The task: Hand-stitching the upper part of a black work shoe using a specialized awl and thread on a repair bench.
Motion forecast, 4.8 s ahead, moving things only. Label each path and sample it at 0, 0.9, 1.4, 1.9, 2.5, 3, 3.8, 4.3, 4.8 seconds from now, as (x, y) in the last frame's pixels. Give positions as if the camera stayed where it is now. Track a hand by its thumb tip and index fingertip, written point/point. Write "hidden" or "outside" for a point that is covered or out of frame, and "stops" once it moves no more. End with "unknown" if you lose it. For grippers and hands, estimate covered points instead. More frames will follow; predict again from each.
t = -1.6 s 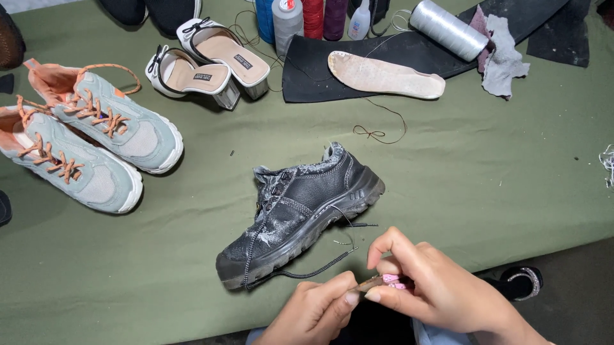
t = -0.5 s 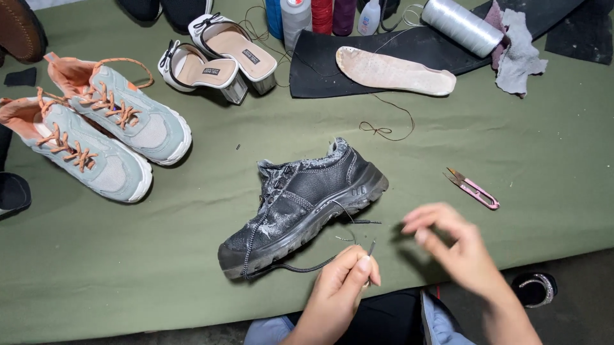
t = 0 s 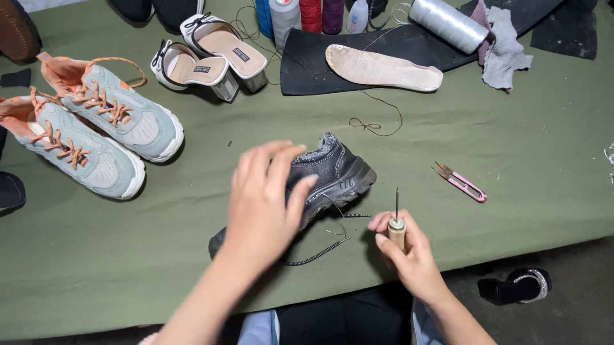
black work shoe: (312, 192) (303, 201) (308, 199) (307, 195) stops
wooden-handled awl: (396, 228) (359, 254) (388, 243) (368, 229) stops
left hand: (310, 176)/(301, 150) (343, 172)/(311, 166) (340, 180)/(309, 170) stops
right hand: (379, 236)/(381, 233) (344, 258)/(340, 252) (384, 246)/(372, 212) (361, 231)/(346, 205) stops

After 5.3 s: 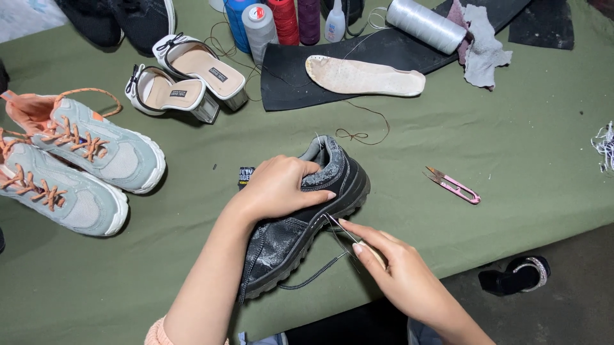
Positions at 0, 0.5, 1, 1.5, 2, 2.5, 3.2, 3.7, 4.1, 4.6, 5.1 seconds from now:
black work shoe: (300, 219) (301, 220) (300, 222) (297, 221) (298, 221) (293, 224) (290, 229) (288, 227) (286, 222) (288, 227) (302, 245)
wooden-handled awl: (365, 247) (364, 250) (360, 245) (359, 229) (355, 225) (351, 224) (358, 228) (350, 234) (349, 218) (360, 234) (379, 258)
left hand: (331, 194)/(297, 190) (332, 194)/(297, 190) (333, 194)/(298, 190) (335, 189)/(298, 185) (329, 191)/(321, 190) (328, 190)/(321, 191) (339, 191)/(301, 184) (334, 188)/(297, 183) (322, 183)/(308, 188) (333, 187)/(292, 182) (353, 214)/(325, 215)
right hand: (358, 247)/(340, 224) (361, 256)/(341, 225) (357, 244)/(339, 219) (377, 244)/(338, 210) (357, 225)/(342, 223) (351, 226)/(337, 217) (354, 222)/(335, 213) (350, 243)/(333, 210) (348, 220)/(329, 214) (353, 234)/(336, 214) (373, 262)/(360, 240)

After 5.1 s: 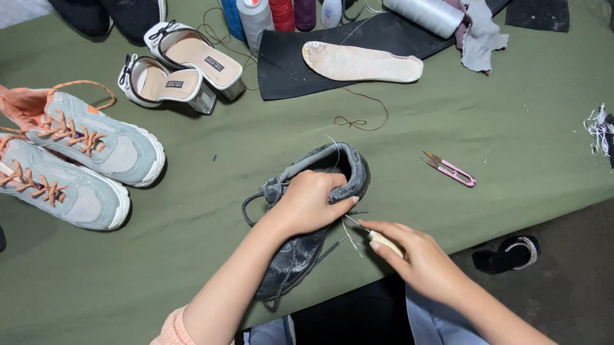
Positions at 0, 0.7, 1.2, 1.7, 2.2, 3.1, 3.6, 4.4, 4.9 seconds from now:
black work shoe: (305, 230) (299, 209) (296, 210) (296, 211) (300, 219) (287, 209) (289, 217) (284, 207) (287, 209)
wooden-handled awl: (380, 241) (369, 219) (376, 220) (369, 223) (377, 233) (372, 199) (374, 202) (365, 197) (364, 200)
left hand: (353, 199)/(326, 201) (335, 170)/(297, 164) (337, 173)/(299, 168) (340, 175)/(302, 171) (347, 190)/(311, 190) (328, 166)/(320, 177) (338, 172)/(323, 181) (323, 161)/(312, 172) (329, 165)/(315, 177)
right hand: (375, 244)/(360, 224) (370, 231)/(365, 205) (376, 231)/(387, 224) (371, 234)/(363, 211) (371, 242)/(356, 219) (358, 203)/(352, 201) (360, 198)/(350, 201) (351, 198)/(340, 196) (355, 202)/(347, 194)

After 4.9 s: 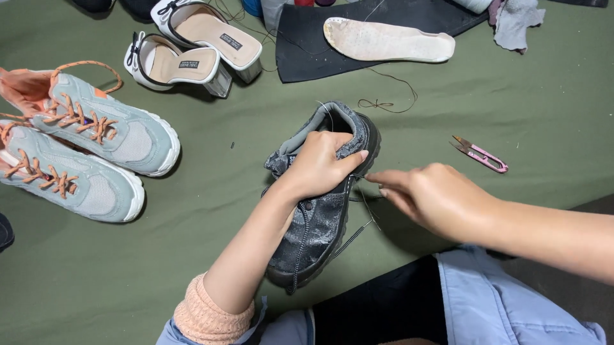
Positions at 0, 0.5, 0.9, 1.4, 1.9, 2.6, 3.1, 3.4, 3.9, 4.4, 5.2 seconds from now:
black work shoe: (319, 201) (318, 198) (326, 192) (313, 170) (315, 176) stops
wooden-handled awl: (390, 190) (390, 185) (382, 200) (373, 215) stops
green table cloth: (313, 132) (313, 132) (313, 132) (313, 132) (315, 133) (330, 137) (324, 137) (321, 135) (326, 144) (318, 144) (317, 138)
left hand: (358, 153)/(344, 166) (350, 149)/(339, 162) (352, 149)/(312, 157) (355, 174)/(337, 169) (480, 293)/(471, 271) (438, 248)/(434, 247) (427, 228)/(415, 240) (433, 241)/(419, 249) (391, 312)/(375, 298) (324, 275)/(317, 276) (297, 265)/(296, 271)
right hand: (387, 192)/(377, 184) (392, 190)/(376, 182) (395, 218)/(395, 171) (466, 248)/(451, 257) (483, 213)/(451, 207) (522, 232)/(502, 215) (519, 233)/(515, 231) (512, 229)/(510, 253) (395, 299)/(390, 283) (350, 264)/(353, 263) (356, 247)/(360, 250)

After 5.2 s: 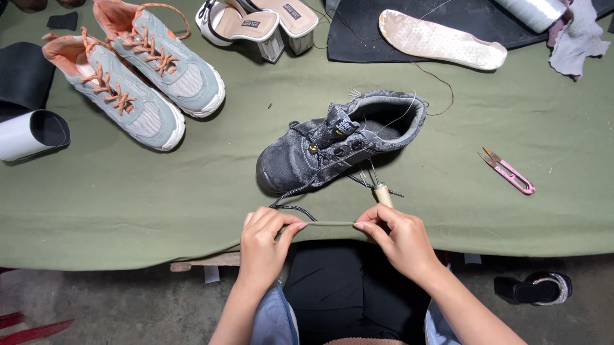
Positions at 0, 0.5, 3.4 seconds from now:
left hand: (301, 222)/(299, 228) (330, 266)/(324, 261) (412, 255)/(393, 252)
right hand: (360, 225)/(363, 229) (368, 247)/(369, 240) (575, 284)/(597, 289)

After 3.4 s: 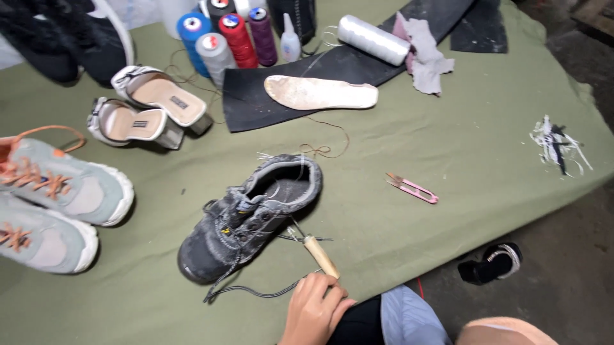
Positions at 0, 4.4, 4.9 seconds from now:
left hand: (354, 298)/(339, 299) (329, 289)/(322, 283) (320, 317)/(320, 315)
right hand: (464, 301)/(480, 301) (560, 79)/(572, 101) (346, 220)/(344, 200)

